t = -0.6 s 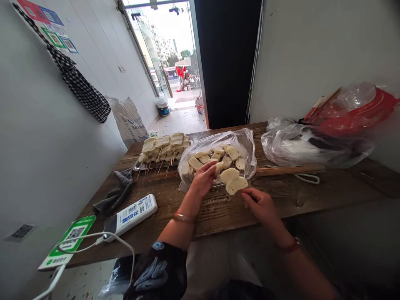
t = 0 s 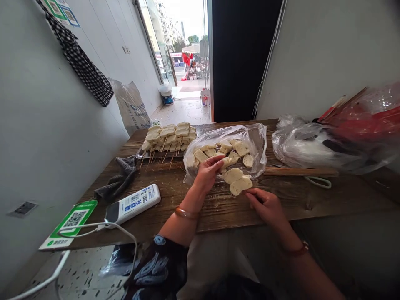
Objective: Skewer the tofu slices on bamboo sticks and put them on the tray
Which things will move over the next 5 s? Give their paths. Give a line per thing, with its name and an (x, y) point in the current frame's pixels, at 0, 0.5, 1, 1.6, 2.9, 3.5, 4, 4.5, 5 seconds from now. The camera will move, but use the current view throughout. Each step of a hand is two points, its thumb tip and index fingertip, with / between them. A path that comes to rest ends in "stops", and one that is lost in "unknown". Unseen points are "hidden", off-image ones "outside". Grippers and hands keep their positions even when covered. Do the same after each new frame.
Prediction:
bamboo skewer with tofu slices: (238, 181) (238, 180) (238, 180) (241, 179) (244, 180) (235, 175) (239, 179) (243, 154) (183, 126)
small tofu slice: (226, 162) (227, 161) (228, 163) (233, 165) (232, 169) (225, 163) (228, 168) (228, 143) (168, 122)
left hand: (226, 162)/(225, 158) (226, 163)/(225, 158) (228, 164)/(227, 159) (234, 167)/(233, 163) (236, 170)/(239, 165) (226, 163)/(227, 160) (229, 168)/(232, 165) (210, 157)/(220, 158) (223, 165)/(228, 169)
right hand: (247, 194)/(242, 193) (248, 193)/(243, 193) (247, 193)/(243, 195) (248, 191)/(246, 196) (248, 192)/(250, 199) (245, 194)/(242, 194) (247, 197)/(244, 194) (246, 177)/(247, 178) (180, 134)/(186, 139)

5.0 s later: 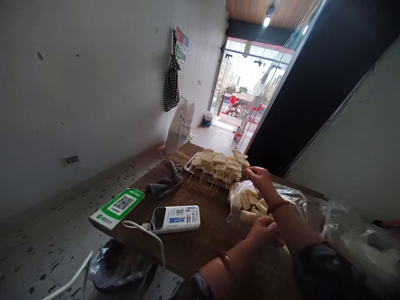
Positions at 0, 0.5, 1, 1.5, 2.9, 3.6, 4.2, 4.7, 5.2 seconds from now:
bamboo skewer with tofu slices: (241, 159) (232, 160) (238, 158) (238, 158) hidden hidden hidden hidden hidden
small tofu slice: (238, 153) (230, 156) hidden hidden hidden hidden hidden hidden hidden
bundle of bamboo sticks: (370, 285) (370, 285) (370, 285) (371, 282) (329, 266) (309, 252) (316, 252) (364, 272) (374, 287)
pair of bamboo sticks: hidden hidden hidden hidden hidden hidden hidden (302, 217) (312, 249)
right hand: (245, 169)/(244, 174) (234, 168)/(235, 175) (340, 234)/(332, 233) (340, 262)/(329, 253) (303, 250)/(302, 253) (314, 260)/(309, 252) (336, 274)/(325, 258) (376, 286)/(368, 272) (312, 251)/(302, 240)

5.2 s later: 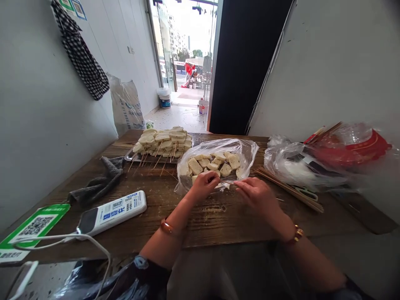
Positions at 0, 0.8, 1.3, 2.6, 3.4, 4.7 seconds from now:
pair of bamboo sticks: (241, 187) (256, 197) (250, 202) (253, 201) (247, 200) (247, 200)
rectangular tofu slice: hidden hidden hidden (222, 158) (214, 164) (218, 165)
left hand: (220, 179)/(217, 186) (217, 175)/(215, 173) (218, 170)/(214, 170) (222, 156)/(219, 157) (215, 160)/(212, 160) (219, 162)/(216, 161)
right hand: (240, 189)/(235, 184) (241, 179)/(239, 181) (237, 178)/(234, 182) (241, 170)/(235, 171) (232, 182)/(224, 178) (232, 182)/(224, 178)

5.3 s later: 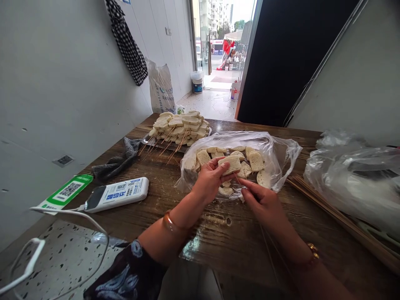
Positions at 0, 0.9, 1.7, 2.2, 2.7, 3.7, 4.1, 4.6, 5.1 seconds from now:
pair of bamboo sticks: (260, 222) (259, 223) (258, 220) (255, 221) (258, 221) (264, 217) (263, 215) (260, 213) (254, 218)
rectangular tofu slice: (229, 164) (238, 168) (236, 177) (229, 170) (235, 172) (252, 165) (253, 164) (250, 165) (231, 179)
oval tofu slice: hidden hidden hidden hidden hidden hidden (224, 165) (218, 159) (215, 156)
left hand: (232, 162)/(228, 160) (239, 168)/(236, 163) (238, 172)/(249, 169) (231, 164)/(239, 164) (237, 168)/(245, 170) (231, 178)/(223, 171) (228, 175)/(229, 171) (221, 160)/(216, 153) (215, 152)/(214, 150)
right hand: (243, 190)/(235, 181) (245, 186)/(240, 186) (245, 191)/(244, 195) (240, 192)/(236, 189) (241, 189)/(236, 185) (256, 178)/(251, 177) (258, 177)/(253, 175) (255, 181)/(251, 180) (239, 192)/(235, 191)

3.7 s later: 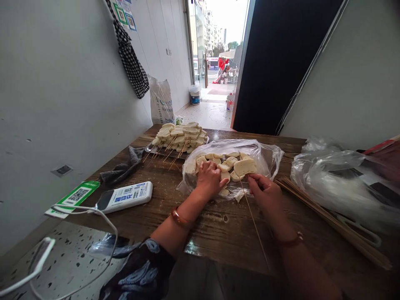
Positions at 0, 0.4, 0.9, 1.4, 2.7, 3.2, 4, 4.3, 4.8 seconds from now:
pair of bamboo sticks: (256, 212) (255, 211) (252, 209) (248, 213) stops
rectangular tofu slice: (245, 167) (246, 167) (243, 168) (227, 180) (228, 179) (229, 178) (230, 177) (230, 177) (220, 174)
oval tofu slice: hidden (221, 169) (216, 163) (213, 161) (217, 162) (219, 162) (222, 165) (222, 165) (212, 162)
left hand: (228, 180)/(220, 175) (224, 178)/(226, 174) (218, 164)/(214, 158) (213, 157)/(212, 156) (218, 160)/(218, 157) (220, 161)/(219, 159) (224, 165)/(223, 161) (218, 159)/(219, 156) (215, 158)/(221, 159)
right hand: (248, 178)/(245, 178) (250, 178)/(246, 177) (247, 181)/(244, 181) (234, 191)/(231, 191) (235, 190)/(232, 191) (235, 189)/(232, 190) (235, 188)/(232, 189) (235, 188)/(232, 188) (233, 191)/(230, 188)

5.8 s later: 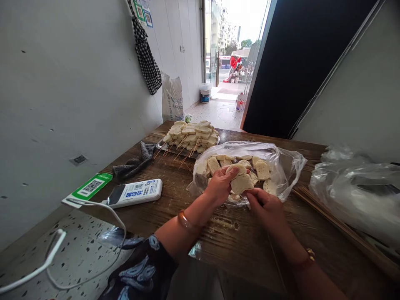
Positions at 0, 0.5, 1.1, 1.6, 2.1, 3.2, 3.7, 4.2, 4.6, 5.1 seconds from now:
pair of bamboo sticks: (262, 219) (268, 217) (272, 216) (270, 216) (271, 214) (267, 217) (271, 217) (273, 216) (273, 216) (264, 216)
rectangular tofu slice: (242, 183) (267, 172) (272, 169) (272, 169) (273, 170) (263, 175) (275, 168) (277, 167) (276, 166) (246, 184)
oval tofu slice: (236, 171) (263, 158) (269, 156) (270, 156) (271, 157) (258, 160) (274, 154) (275, 155) (275, 153) (238, 170)
tofu slice: hidden hidden (238, 173) (237, 173) (235, 170) (229, 164) (234, 177) hidden hidden hidden
tofu slice: hidden hidden hidden hidden hidden hidden hidden (246, 156) (244, 156) (220, 160)
left hand: (241, 168)/(246, 171) (230, 159)/(232, 161) (237, 179)/(238, 177) (237, 177)/(236, 179) (232, 174)/(234, 163) (229, 161)/(227, 159) (234, 173)/(237, 167) (245, 166)/(240, 167) (245, 160)/(242, 158) (221, 158)/(218, 154)
right hand: (247, 193)/(244, 197) (269, 184)/(265, 187) (274, 181)/(269, 185) (274, 181)/(268, 184) (275, 181)/(270, 186) (266, 186)/(262, 188) (278, 179)/(272, 183) (279, 179)/(270, 179) (279, 179)/(270, 179) (254, 195)/(248, 198)

